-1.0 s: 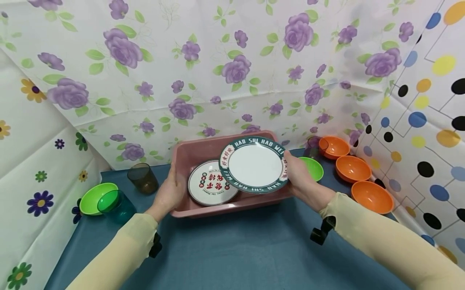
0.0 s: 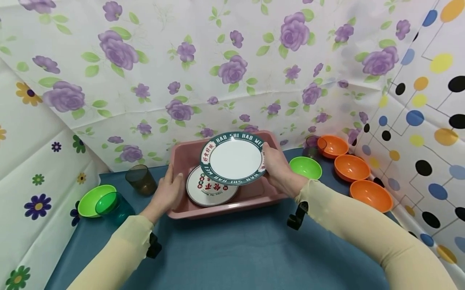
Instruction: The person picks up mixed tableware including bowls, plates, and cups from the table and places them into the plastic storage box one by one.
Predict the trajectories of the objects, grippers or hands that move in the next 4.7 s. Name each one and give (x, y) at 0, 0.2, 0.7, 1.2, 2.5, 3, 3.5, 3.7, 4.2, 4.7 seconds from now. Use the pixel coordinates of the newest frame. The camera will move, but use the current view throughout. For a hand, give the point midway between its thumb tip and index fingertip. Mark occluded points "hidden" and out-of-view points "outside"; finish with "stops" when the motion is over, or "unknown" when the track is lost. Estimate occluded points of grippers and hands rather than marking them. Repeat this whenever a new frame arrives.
white plate with dark green lettered rim: (235, 159) (235, 159) (233, 159) (225, 164) (217, 169) (216, 169) (209, 174) stops
left hand: (174, 166) (172, 164) (192, 156) (197, 155) (187, 163) (186, 163) (187, 163) (190, 163) (194, 162) (194, 164)
right hand: (257, 146) (258, 146) (255, 146) (248, 150) (272, 153) stops

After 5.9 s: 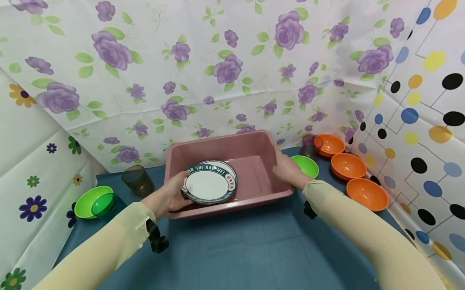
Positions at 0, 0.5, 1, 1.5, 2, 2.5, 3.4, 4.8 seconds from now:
left hand: (188, 175) (190, 180) (190, 170) (184, 160) (161, 151) (127, 158) (73, 190) (109, 212)

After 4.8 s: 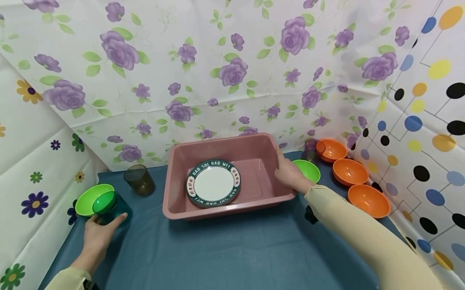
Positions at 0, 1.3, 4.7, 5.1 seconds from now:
green plastic bowl: (94, 201) (94, 201) (110, 159) (146, 158)
left hand: (110, 211) (82, 218) (107, 150) (137, 149)

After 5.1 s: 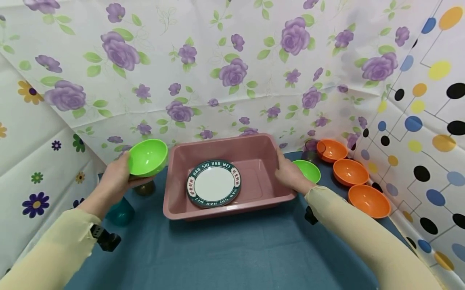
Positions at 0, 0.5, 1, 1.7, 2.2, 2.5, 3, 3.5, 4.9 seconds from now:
green plastic bowl: (147, 159) (187, 156) (214, 157) (218, 158) (218, 159) (219, 159) (221, 159) (219, 162) (221, 158)
left hand: (137, 149) (174, 148) (201, 148) (205, 149) (206, 149) (207, 148) (209, 149) (202, 154) (173, 170)
right hand: (273, 157) (273, 156) (273, 157) (271, 154) (264, 141) (245, 141) (229, 149) stops

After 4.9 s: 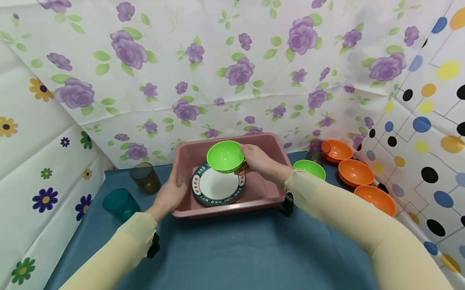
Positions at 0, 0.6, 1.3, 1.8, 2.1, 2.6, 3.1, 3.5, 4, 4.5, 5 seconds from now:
green plastic bowl: (226, 157) (219, 156) (214, 164) (213, 173) (213, 173) (215, 176) stops
right hand: (233, 149) (226, 147) (219, 157) (218, 163) (218, 164) (218, 165) (220, 160) (220, 159) unknown

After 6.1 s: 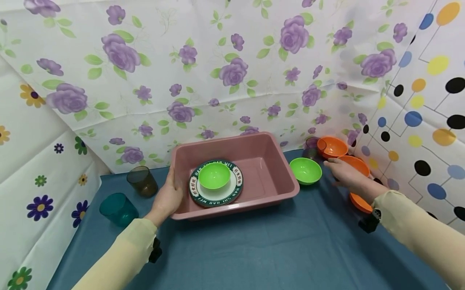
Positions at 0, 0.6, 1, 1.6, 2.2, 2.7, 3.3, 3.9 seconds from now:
green plastic bowl: (305, 172) (305, 172) (305, 172) (303, 171) (304, 171) (307, 171) (312, 166) (312, 153)
right hand: (320, 158) (316, 169) (315, 170) (314, 170) (313, 169) (318, 168) (319, 162) (321, 146)

